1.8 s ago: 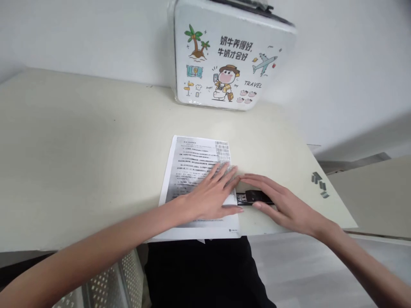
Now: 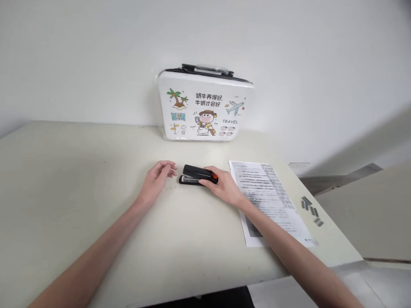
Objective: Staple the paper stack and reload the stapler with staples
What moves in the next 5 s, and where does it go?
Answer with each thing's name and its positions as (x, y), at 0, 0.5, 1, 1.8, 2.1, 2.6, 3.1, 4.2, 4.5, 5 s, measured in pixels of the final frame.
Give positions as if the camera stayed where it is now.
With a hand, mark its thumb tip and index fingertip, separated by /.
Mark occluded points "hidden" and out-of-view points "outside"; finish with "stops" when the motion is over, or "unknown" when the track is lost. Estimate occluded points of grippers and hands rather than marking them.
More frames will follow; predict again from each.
black stapler with orange button: (198, 175) (196, 184) (196, 184) (196, 184) (195, 183) (197, 184) (196, 187) (193, 191) (194, 191) (208, 172)
left hand: (171, 164)/(175, 167) (173, 165)/(176, 169) (173, 167)/(177, 170) (155, 163)/(159, 163) (157, 164)/(161, 164) (165, 166)/(169, 168) (165, 163)/(174, 167) (165, 169)/(176, 169) (167, 170)/(177, 170) (163, 169)/(169, 170)
right hand: (201, 180)/(201, 173) (198, 187)/(198, 180) (200, 184)/(197, 179) (212, 177)/(205, 178) (201, 186)/(199, 179) (201, 189)/(200, 181) (206, 192)/(200, 182) (197, 199)/(186, 203) (199, 198)/(188, 203) (211, 178)/(214, 173)

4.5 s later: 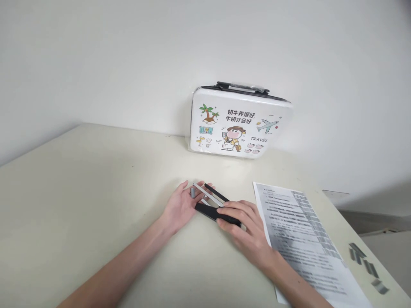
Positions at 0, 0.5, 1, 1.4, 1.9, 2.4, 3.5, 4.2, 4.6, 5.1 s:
printed paper stack: (301, 240) (301, 240) (301, 240) (301, 240) (301, 240) (301, 240) (301, 240) (303, 237) (253, 242) (184, 238)
black stapler with orange button: (219, 210) (236, 192) (223, 195) (204, 175) (189, 169) (190, 164) stops
short strip of staples: (193, 192) (185, 190) (185, 188) (179, 189) (187, 192) (209, 204) (339, 240) stops
left hand: (192, 182)/(202, 184) (189, 181)/(194, 182) (196, 182)/(196, 189) (178, 174)/(182, 185) (186, 181)/(192, 185) (209, 194)/(223, 203) (302, 268)/(311, 251) (221, 226)/(224, 218) (216, 222)/(222, 216) (195, 232)/(204, 210)
right hand: (226, 222)/(216, 226) (241, 200)/(246, 195) (227, 206)/(233, 196) (204, 181)/(211, 173) (191, 172)/(195, 162) (211, 212)/(205, 196) (338, 277)/(328, 258) (317, 274)/(315, 245) (262, 286)/(263, 248) (328, 282)/(350, 256)

